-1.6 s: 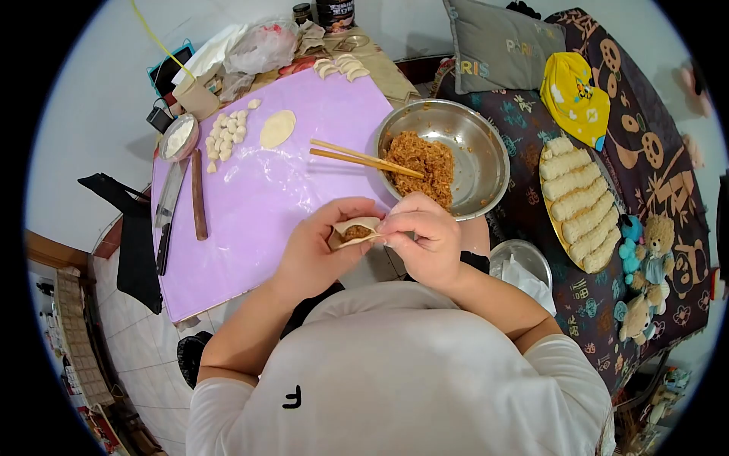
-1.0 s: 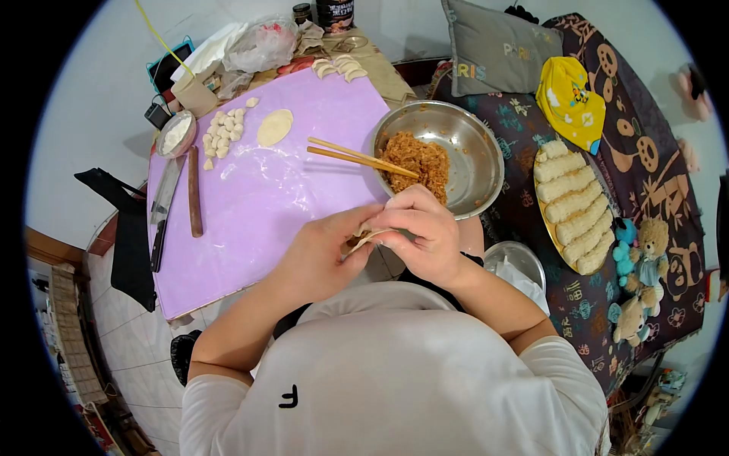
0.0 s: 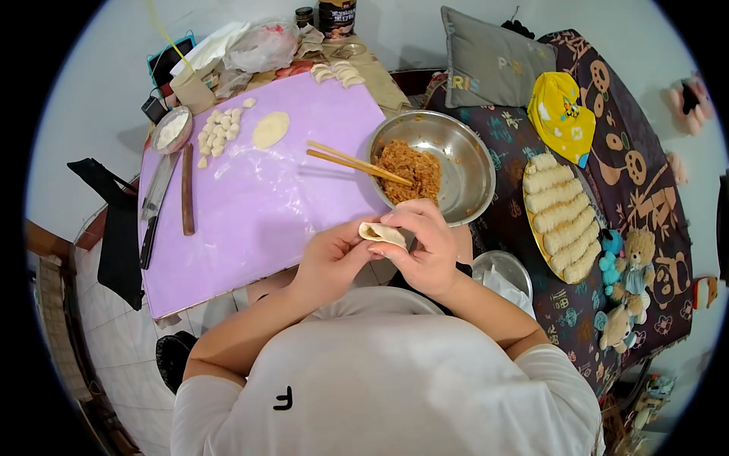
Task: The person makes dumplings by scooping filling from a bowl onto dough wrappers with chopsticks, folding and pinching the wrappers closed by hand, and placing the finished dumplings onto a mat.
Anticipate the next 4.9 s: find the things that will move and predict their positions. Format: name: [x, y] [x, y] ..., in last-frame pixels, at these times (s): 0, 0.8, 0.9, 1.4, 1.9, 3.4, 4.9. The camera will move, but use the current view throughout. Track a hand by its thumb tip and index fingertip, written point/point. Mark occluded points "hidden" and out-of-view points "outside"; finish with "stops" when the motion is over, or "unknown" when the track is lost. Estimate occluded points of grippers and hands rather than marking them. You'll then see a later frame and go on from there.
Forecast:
filled dumpling: [382, 234] [380, 242] [381, 245] [373, 236] [380, 232] [397, 225] hidden
left hand: [374, 243]/[386, 216] [388, 249]/[404, 221] [389, 247]/[404, 227] [382, 243]/[393, 226] [361, 229]/[391, 205] [355, 208]/[385, 189] [301, 190]/[361, 207]
right hand: [380, 241]/[382, 231] [380, 243]/[379, 235] [382, 243]/[379, 237] [372, 236]/[373, 223] [385, 237]/[382, 231] [391, 224]/[393, 218] [332, 261]/[326, 254]

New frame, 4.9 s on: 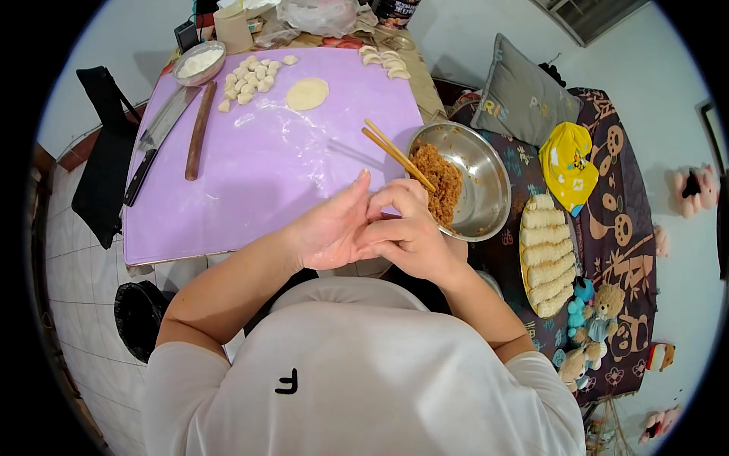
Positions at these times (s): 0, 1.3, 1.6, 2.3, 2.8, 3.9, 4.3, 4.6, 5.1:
filled dumpling: hidden [287, 174] [323, 138] [375, 77] [406, 82] stops
round dough wrapper: [304, 97] [304, 97] [304, 97] [304, 97] [304, 97] [305, 98] [321, 101] [351, 176] [488, 248]
pair of wooden chopsticks: [399, 156] [399, 156] [399, 156] [399, 156] [399, 156] [399, 156] [399, 156] [399, 156] [414, 160]
left hand: [363, 168]/[410, 202] [286, 178]/[293, 161] [321, 141]/[328, 130] [383, 82]/[380, 80] [411, 86]/[409, 77] [301, 94]/[292, 91] [315, 88]/[319, 85] [297, 162]/[305, 141] [429, 153]/[421, 151]
right hand: [368, 249]/[366, 240] [364, 195]/[365, 181] [367, 188]/[367, 176] [366, 195]/[364, 187] [372, 193]/[369, 187] [369, 195]/[366, 187] [371, 185]/[356, 176] [390, 162]/[345, 153] [522, 246]/[494, 228]

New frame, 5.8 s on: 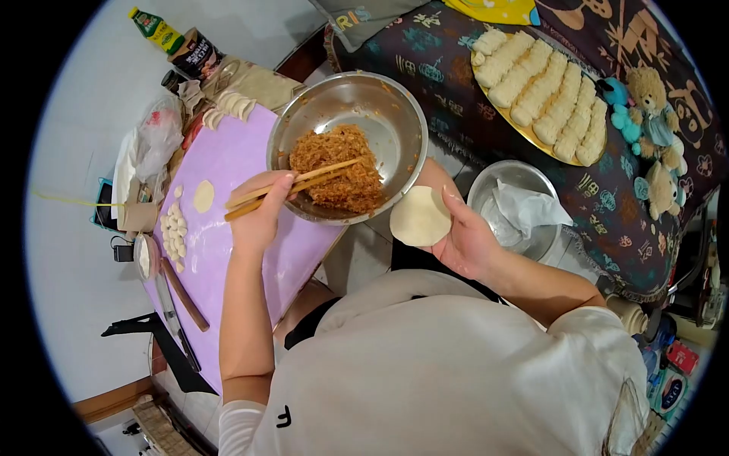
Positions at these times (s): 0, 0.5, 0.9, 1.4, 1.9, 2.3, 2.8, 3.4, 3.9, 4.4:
round dough wrapper: [420, 217] [414, 212] [402, 221] [379, 235] [378, 238] [379, 249] [367, 257] [363, 257] [266, 267] [242, 289]
pair of wooden chopsticks: [295, 185] [293, 195] [291, 215] [301, 248] [301, 273] [306, 262] [309, 268] [273, 232] [261, 194] [261, 194]
left hand: [288, 178]/[291, 178] [269, 176]/[283, 182] [261, 204]/[275, 207] [255, 253]/[273, 248] [266, 298]/[276, 287] [253, 262]/[274, 263] [255, 266]/[275, 268] [208, 246]/[228, 245] [245, 235]/[242, 230] [279, 262]/[270, 248]
right hand: [448, 186]/[411, 193] [443, 183]/[407, 188] [433, 187]/[392, 197] [426, 184]/[367, 209] [422, 187]/[367, 209] [422, 198]/[367, 222] [419, 199]/[359, 224] [425, 185]/[356, 214] [375, 136]/[306, 172] [270, 269]/[254, 258]

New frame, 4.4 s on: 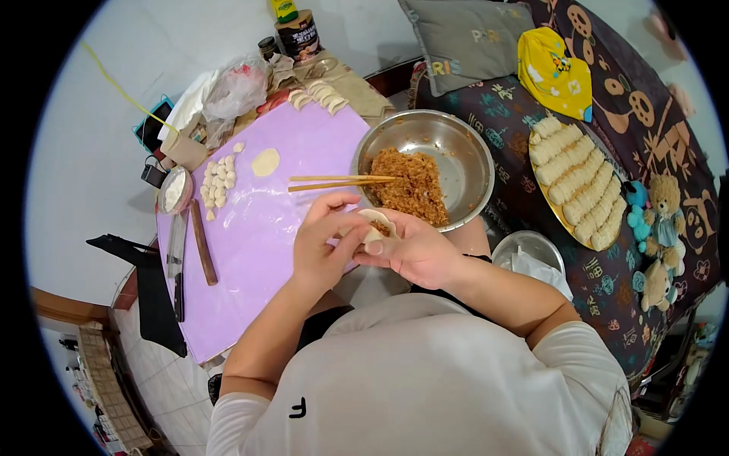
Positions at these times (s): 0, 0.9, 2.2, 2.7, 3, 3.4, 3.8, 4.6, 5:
round dough wrapper: [377, 227] [342, 227] [330, 262] [335, 272] [335, 260] [343, 273] [341, 265] [340, 266] [347, 262]
left hand: [364, 235]/[365, 219] [351, 240]/[337, 213] [347, 275]/[346, 243] [348, 278]/[348, 245] [345, 272]/[343, 237] [345, 284]/[344, 247] [347, 276]/[350, 244] [347, 275]/[343, 233] [360, 275]/[359, 228]
right hand: [372, 231]/[348, 222] [365, 241]/[365, 221] [357, 260]/[354, 254] [350, 267]/[346, 256] [356, 264]/[354, 253] [351, 272]/[346, 264] [349, 272]/[343, 266] [345, 272]/[334, 267] [353, 266]/[342, 265]

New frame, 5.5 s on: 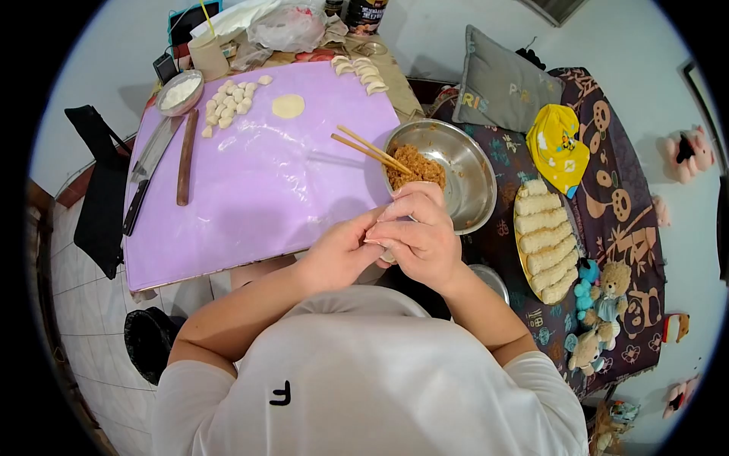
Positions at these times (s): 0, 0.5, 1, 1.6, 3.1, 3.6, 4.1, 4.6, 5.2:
round dough wrapper: [385, 247] [378, 237] [381, 241] [383, 240] [410, 226] [407, 222] [389, 226] [374, 224] [332, 219]
left hand: [380, 245]/[399, 226] [381, 246]/[396, 217] [388, 249]/[401, 220] [373, 222]/[411, 205] [392, 211]/[420, 187] [382, 204]/[414, 184] [380, 199]/[418, 194] [359, 191]/[397, 189] [315, 206]/[336, 183]
right hand: [375, 239]/[375, 229] [383, 242]/[383, 234] [389, 244]/[389, 232] [397, 241]/[400, 235] [424, 228]/[428, 226] [413, 225]/[422, 213] [393, 231]/[393, 217] [387, 222]/[382, 209] [348, 211]/[357, 171]

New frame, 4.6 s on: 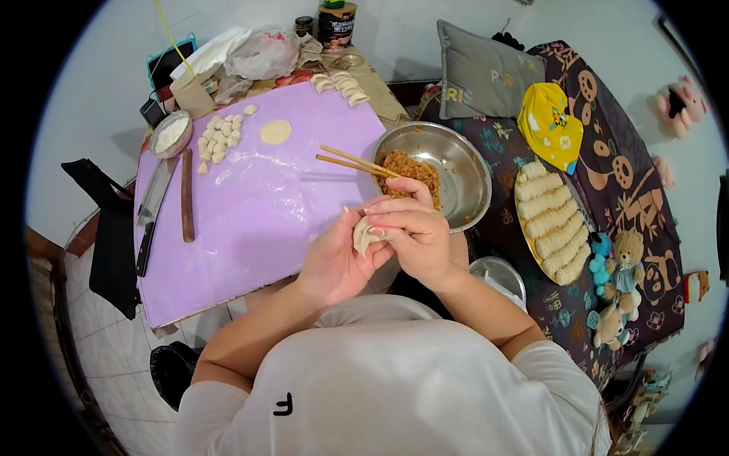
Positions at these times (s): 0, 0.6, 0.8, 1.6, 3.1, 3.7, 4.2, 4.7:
round dough wrapper: [366, 235] [325, 236] [273, 211] [292, 187] [330, 93] stops
round dough wrapper: [276, 132] [276, 132] [276, 132] [276, 132] [276, 132] [284, 134] [334, 217] [466, 264]
pair of wooden chopsticks: [359, 163] [359, 163] [359, 163] [359, 163] [359, 163] [359, 163] [359, 163] [391, 163]
left hand: [347, 206]/[383, 198] [307, 227]/[325, 201] [284, 221]/[279, 195] [287, 187]/[291, 178] [291, 99]/[284, 98] [281, 127]/[281, 115] [285, 176]/[282, 156] [399, 153]/[393, 157]
right hand: [378, 231]/[371, 220] [339, 227]/[342, 187] [341, 216]/[345, 184] [351, 214]/[341, 209] [353, 211]/[344, 206] [344, 212]/[336, 205] [351, 203]/[325, 199] [480, 255]/[459, 249]

